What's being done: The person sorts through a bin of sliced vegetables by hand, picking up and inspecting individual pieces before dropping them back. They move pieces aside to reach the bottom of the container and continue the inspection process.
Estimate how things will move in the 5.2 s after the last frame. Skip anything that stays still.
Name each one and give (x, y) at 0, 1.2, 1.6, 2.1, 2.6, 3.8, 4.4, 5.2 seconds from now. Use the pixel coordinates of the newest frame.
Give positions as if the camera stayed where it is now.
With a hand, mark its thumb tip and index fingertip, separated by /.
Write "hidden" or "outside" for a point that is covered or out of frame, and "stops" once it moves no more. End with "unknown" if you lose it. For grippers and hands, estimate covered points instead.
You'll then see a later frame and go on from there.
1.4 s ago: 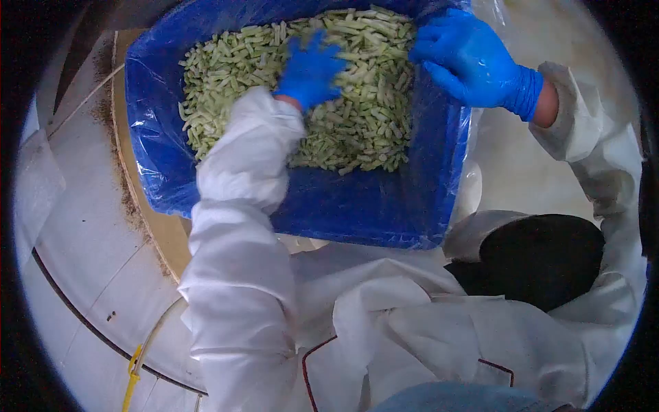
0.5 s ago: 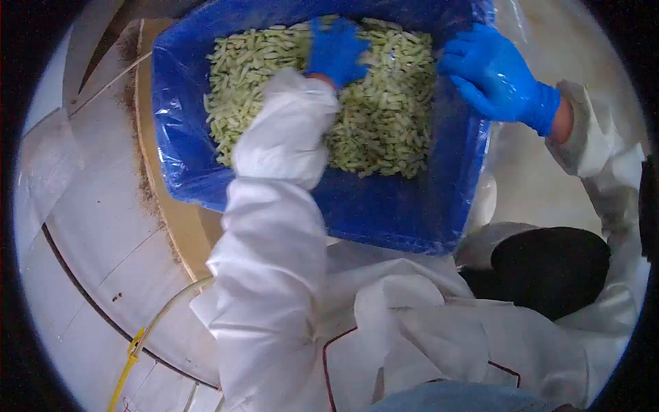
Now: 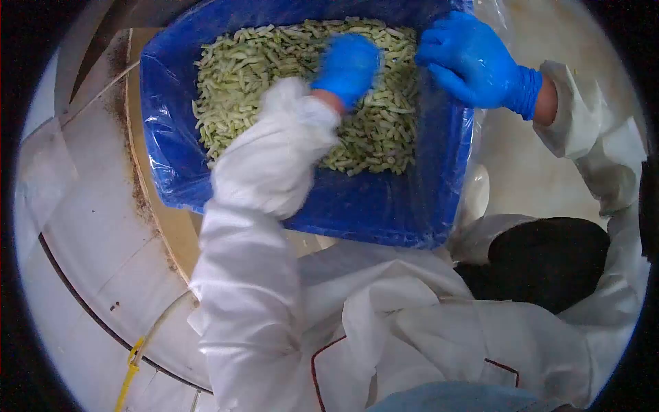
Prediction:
blue plastic-lined bin of sliced vegetables: (307, 113) (325, 104) (327, 115) (322, 122) (316, 125) (305, 109) (264, 142) (230, 147)
left hand: (360, 62)/(363, 57) (343, 166)/(364, 156) (242, 91)/(265, 69) (320, 151)/(340, 142) (331, 94)/(338, 74) (348, 137)/(364, 109) (198, 194)/(200, 199) (194, 194)/(196, 200)
right hand: (439, 72)/(429, 58) (443, 75)/(448, 65) (440, 74)/(444, 64) (439, 75)/(440, 64) (438, 77)/(437, 66) (443, 76)/(435, 61) (424, 81)/(418, 67) (251, 119)/(248, 94)

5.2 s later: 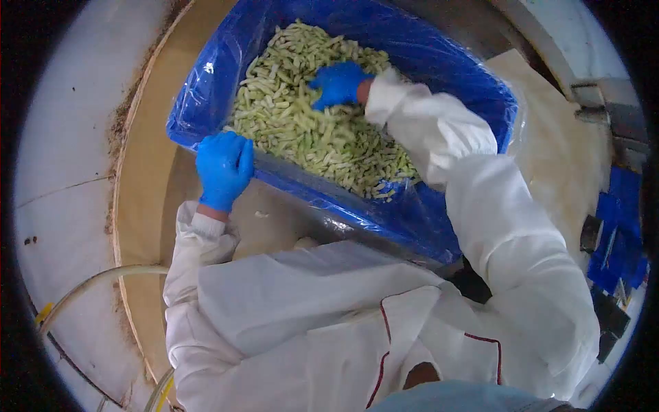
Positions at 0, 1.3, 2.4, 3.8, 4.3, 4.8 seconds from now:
blue plastic-lined bin of sliced vegetables: (335, 122) (346, 138) (325, 130) (333, 127) (347, 138) (330, 118)
right hand: (318, 111)/(318, 88) (408, 181)/(394, 171) (361, 164)/(337, 151) (370, 150)/(349, 145) (424, 141)/(413, 128) (357, 141)/(343, 122)

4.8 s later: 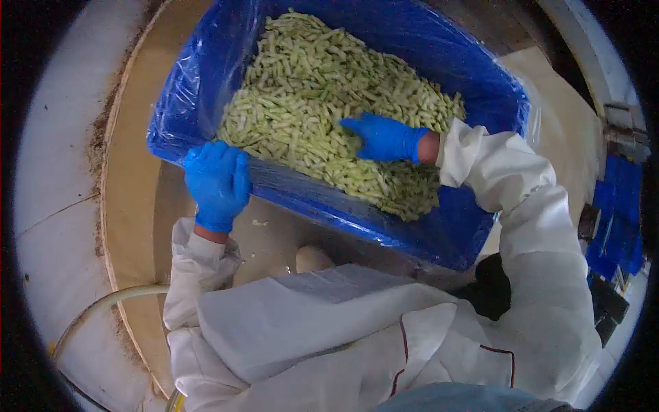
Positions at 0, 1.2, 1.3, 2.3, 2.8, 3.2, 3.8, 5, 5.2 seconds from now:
blue plastic-lined bin of sliced vegetables: (338, 122) (332, 123) (332, 126) (339, 138) (334, 143) (335, 142) (349, 139) stops
pale green vegetable slice: hidden hidden hidden hidden hidden hidden hidden (417, 126) (395, 142)
left hand: (245, 157)/(238, 162) (244, 157)/(237, 160) (244, 157)/(238, 161) (244, 158)/(237, 163) (245, 156)/(238, 162) (246, 157)/(238, 164) (246, 155)/(241, 160) (246, 155)/(240, 160) (261, 160)/(258, 161)
right hand: (363, 142)/(346, 120) (369, 114)/(353, 89) (324, 116)/(309, 88) (413, 90)/(402, 82) (308, 140)/(291, 138) (321, 123)/(319, 120) (413, 113)/(409, 102) (424, 124)/(413, 125) (407, 142)/(399, 144)

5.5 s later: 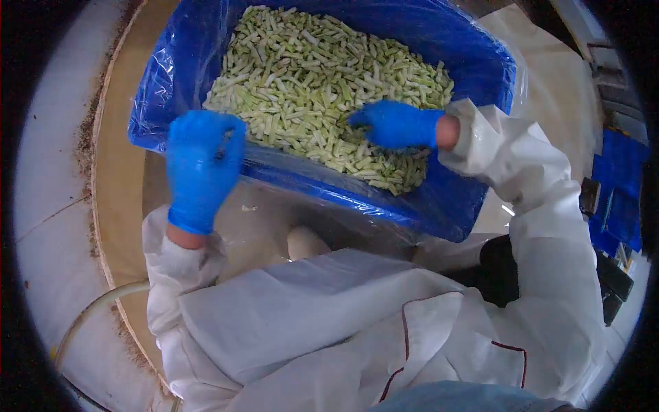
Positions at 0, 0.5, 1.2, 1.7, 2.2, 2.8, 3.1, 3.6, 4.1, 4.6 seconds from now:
blue plastic-lined bin of sliced vegetables: (321, 105) (330, 99) (318, 110) (308, 109) (309, 125) (317, 117) (320, 117) (320, 116) (324, 111) (325, 112)
left hand: (237, 131)/(235, 125) (202, 123)/(198, 124) (190, 127)/(190, 131) (176, 127)/(180, 135) (179, 126)/(183, 130) (179, 123)/(185, 126) (182, 122)/(186, 126) (186, 122)/(186, 124) stops
right hand: (362, 131)/(348, 120) (283, 139)/(259, 125) (431, 123)/(424, 109) (291, 128)/(251, 119) (310, 51)/(295, 45) (385, 99)/(369, 89) (366, 113)/(349, 109) (291, 102)/(274, 85) (417, 163)/(407, 159) (394, 122)/(394, 118)

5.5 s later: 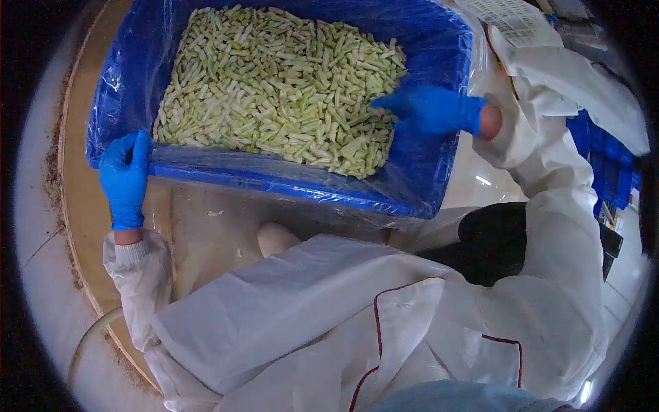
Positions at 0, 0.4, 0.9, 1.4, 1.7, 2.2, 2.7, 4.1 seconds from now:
blue plastic-lined bin of sliced vegetables: (280, 95) (275, 96) (272, 99) (264, 85) (264, 78) (280, 78) (260, 89) (254, 96)
left hand: (142, 136)/(140, 138) (143, 134)/(140, 139) (143, 138)/(140, 141) (135, 104)/(136, 129) (134, 106)/(137, 127) (133, 106)/(136, 124) (128, 107)/(133, 126) (234, 101)/(238, 87)
right hand: (403, 127)/(375, 105) (314, 119)/(286, 84) (415, 141)/(401, 129) (423, 151)/(412, 145) (419, 157)/(405, 149) (417, 155)/(417, 150) (276, 97)/(282, 93) (255, 82)/(245, 90)

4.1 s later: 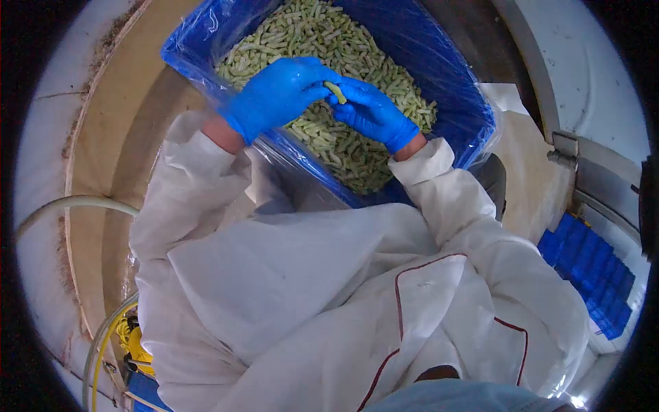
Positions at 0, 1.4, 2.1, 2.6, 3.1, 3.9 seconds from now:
blue plastic-lined bin of sliced vegetables: (329, 91) (329, 91) (329, 91) (329, 91) (329, 91) (322, 78)
pale green vegetable slice: (336, 92) (351, 100) hidden hidden hidden hidden
left hand: (326, 94)/(331, 86) (243, 61)/(245, 50) (206, 51)/(207, 46) (192, 131)/(195, 132) (184, 45)/(182, 37) (221, 56)/(218, 55)
right hand: (341, 89)/(328, 88) (361, 105)/(339, 97) (323, 109)/(312, 93) (362, 113)/(358, 111) (337, 85)/(330, 68) (262, 59)/(260, 54)

